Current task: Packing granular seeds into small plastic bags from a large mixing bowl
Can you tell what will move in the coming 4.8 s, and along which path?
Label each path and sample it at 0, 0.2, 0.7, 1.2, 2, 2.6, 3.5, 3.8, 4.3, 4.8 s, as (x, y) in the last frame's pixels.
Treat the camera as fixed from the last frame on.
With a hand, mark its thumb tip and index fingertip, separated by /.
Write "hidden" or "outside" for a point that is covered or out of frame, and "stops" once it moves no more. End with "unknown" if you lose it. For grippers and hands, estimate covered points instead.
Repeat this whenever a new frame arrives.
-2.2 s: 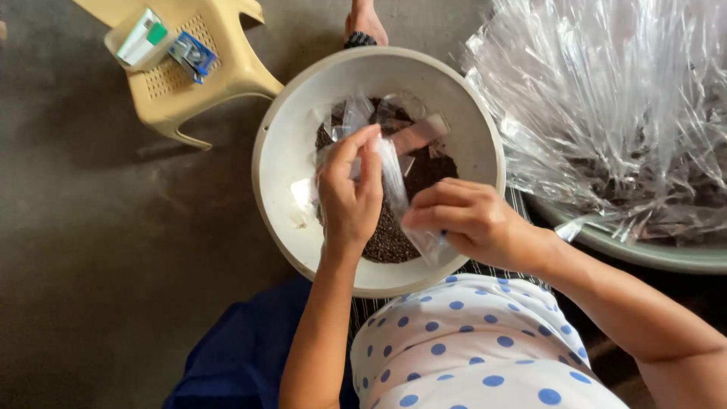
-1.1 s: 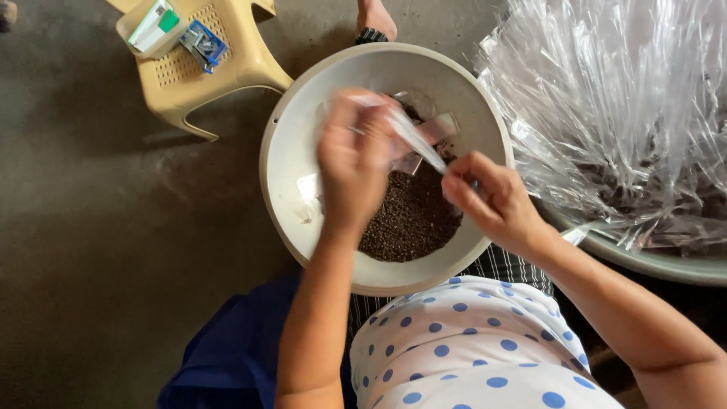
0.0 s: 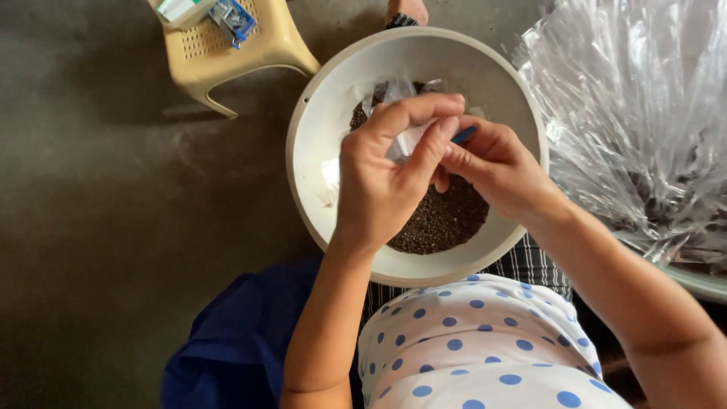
small blue spoon: (463, 134) (468, 142) (476, 156) (538, 130) (490, 147) (419, 195) (558, 99) (527, 149) (485, 217) (486, 123)
small clear plastic bag: (415, 139) (373, 166) (410, 140) (453, 192) (434, 157) (441, 172) (455, 137) (460, 161) (441, 185) (448, 132)
left hand: (455, 129)/(457, 112) (446, 171)/(422, 154) (418, 186)/(377, 179) (490, 203)/(467, 193) (436, 121)/(426, 97) (493, 188)/(479, 167) (480, 157)/(451, 122) (508, 181)/(471, 92) (436, 136)/(436, 114) (431, 153)/(441, 148)
right hand: (443, 152)/(431, 149) (444, 163)/(432, 155) (473, 152)/(463, 155) (564, 88)/(539, 115) (465, 162)/(461, 152) (448, 184)/(438, 161) (525, 115)/(524, 132) (462, 183)/(463, 129) (479, 201)/(445, 212) (453, 128)/(470, 120)

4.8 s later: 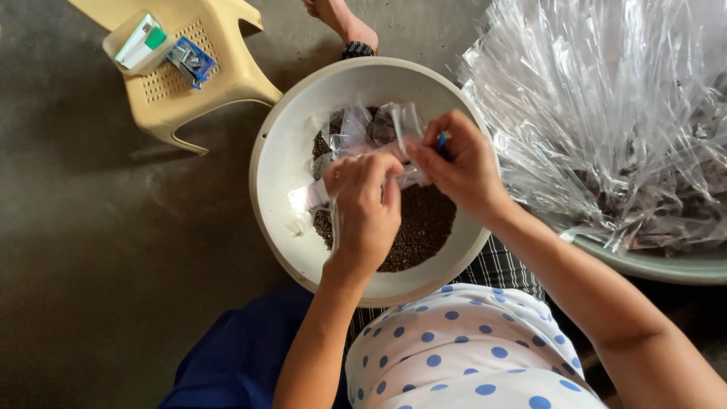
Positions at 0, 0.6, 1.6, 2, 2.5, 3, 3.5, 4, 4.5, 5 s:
small blue spoon: (442, 142) (459, 174) (404, 195) (386, 202) (455, 139) (456, 161) (393, 200) (430, 161) (462, 137) (458, 204)
small clear plastic bag: (407, 153) (422, 180) hidden hidden hidden hidden hidden hidden hidden hidden
small clear plastic bag: hidden hidden hidden (387, 198) (396, 230) (383, 176) (383, 197) (387, 217) (387, 177) (383, 170)
left hand: (393, 175)/(400, 170) (431, 192)/(429, 181) (432, 145)/(431, 136) (418, 206)/(392, 201) (432, 238)/(410, 221) (412, 177)/(401, 156) (405, 202)/(392, 193) (409, 230)/(375, 225) (427, 193)/(391, 155) (362, 150)/(364, 141)
right hand: (413, 149)/(428, 140) (429, 178)/(431, 176) unknown

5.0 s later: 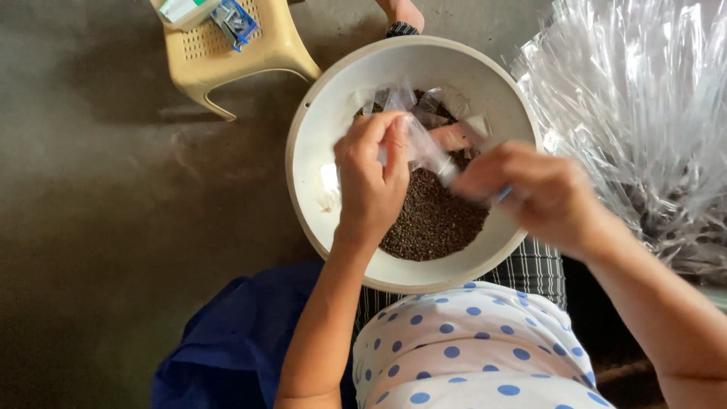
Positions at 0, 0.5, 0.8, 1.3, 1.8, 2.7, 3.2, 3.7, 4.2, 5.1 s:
small blue spoon: (502, 194) (486, 138) (504, 170) (532, 203) (514, 181) (481, 140) (505, 174) (480, 231) (476, 173) (576, 199)
small clear plastic bag: (427, 151) (447, 153) (453, 180) (429, 118) hidden hidden hidden hidden hidden hidden
small clear plastic bag: hidden hidden hidden hidden hidden (429, 206) (466, 159) (432, 186) (453, 169) (488, 119)
left hand: (409, 127)/(412, 117) (437, 149)/(448, 144) (452, 186)/(450, 182) (371, 54)/(376, 53) (464, 147)/(471, 143) (455, 218)/(435, 202) (485, 180)/(453, 127) (418, 137)/(423, 118) (444, 158)/(444, 140) (444, 55)/(437, 66)
right hand: (479, 184)/(471, 184) (456, 144)/(463, 140) (476, 170)/(473, 179) (502, 189)/(497, 194) outside/(720, 123) (477, 117)/(469, 143) (475, 173)/(465, 150) (480, 208)/(447, 208) (441, 174)/(445, 172) (551, 185)/(546, 181)

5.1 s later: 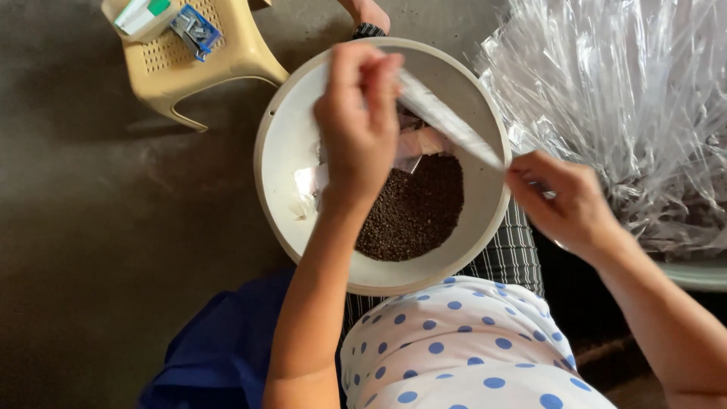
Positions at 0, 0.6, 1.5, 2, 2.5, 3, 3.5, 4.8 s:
small blue spoon: (545, 192) (605, 156) (473, 137) (479, 174) (485, 207) (466, 142) (495, 157) (384, 193)
small clear plastic bag: (449, 123) (490, 139) (583, 174) stops
small clear plastic bag: hidden hidden (417, 214) (403, 164) (403, 166) (436, 155) (449, 159) hidden
left hand: (398, 64)/(393, 74) (438, 139)/(434, 140) (447, 221)/(422, 203) (435, 159)/(390, 138) (376, 134)/(379, 126) (422, 154)/(434, 151) (454, 182)/(444, 166) (422, 194)/(394, 184)
right hand: (520, 181)/(515, 177) (639, 118)/(608, 129) (466, 121)/(461, 137) (422, 199)/(417, 182) (461, 194)/(451, 196) (443, 147)/(453, 150) (453, 167)/(456, 146) (411, 176)/(406, 175)

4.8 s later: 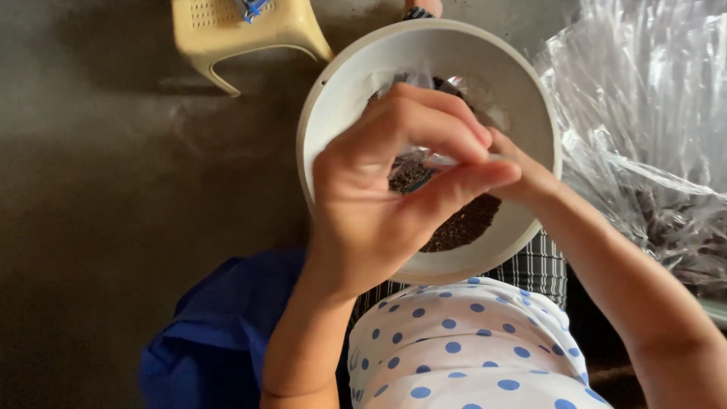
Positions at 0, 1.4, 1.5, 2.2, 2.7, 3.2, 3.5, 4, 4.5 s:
small blue spoon: (423, 180) (528, 213) (494, 233) (538, 167) (532, 208) (516, 170) (506, 145) (479, 181) hidden
small clear plastic bag: (454, 159) (456, 154) (452, 161) (484, 171) (448, 116) hidden hidden hidden hidden
small clear plastic bag: hidden hidden hidden hidden hidden hidden (475, 140) (458, 136) (426, 191)
left hand: (508, 177)/(484, 161) (436, 115)/(437, 110) (455, 131)/(458, 116) (488, 170)/(485, 163) (384, 28)/(392, 28) (481, 130)/(476, 147) (497, 141)/(492, 123) (456, 142)/(448, 134) (449, 211)/(394, 189)
right hand: (454, 165)/(449, 163) (503, 193)/(494, 194) (478, 219)/(471, 207) (510, 162)/(506, 175) (513, 189)/(508, 189) outside/(707, 153) (487, 157)/(477, 128) (482, 168)/(476, 146) (456, 181)/(451, 170)

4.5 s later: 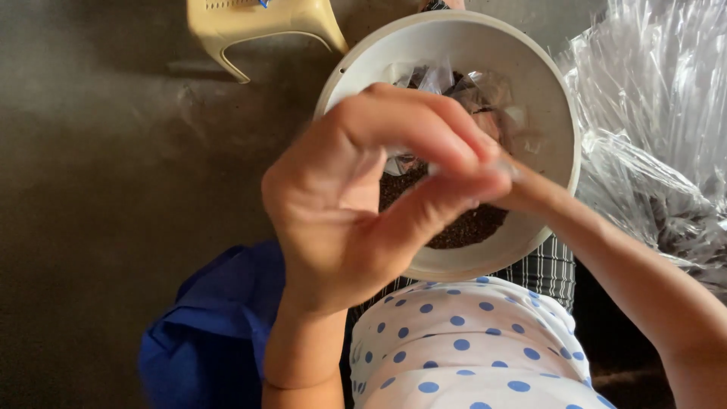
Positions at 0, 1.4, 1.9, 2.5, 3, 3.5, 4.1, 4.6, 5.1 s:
small blue spoon: hidden hidden (537, 128) (548, 159) (709, 166) (669, 170) (509, 118) (559, 130) hidden
small clear plastic bag: (483, 173) (488, 117) (506, 114) (515, 152) (629, 93) hidden hidden hidden hidden
small clear plastic bag: hidden hidden hidden hidden hidden (486, 116) (531, 164) (462, 182) (503, 116)
left hand: (503, 195)/(451, 168) (468, 121)/(480, 114) (487, 143)/(512, 147) (529, 161)/(520, 153) (531, 74)/(527, 43) (479, 155)/(489, 151) (535, 197)/(506, 169) (512, 209)/(498, 190) (553, 116)/(525, 82)
right hand: (472, 174)/(468, 163) (595, 151)/(598, 153) (509, 124)/(521, 123) (510, 159)/(519, 141) (684, 143)/(691, 138) (709, 137)/(684, 146) (502, 142)/(489, 134) (558, 109)/(544, 127) (475, 185)/(467, 159)

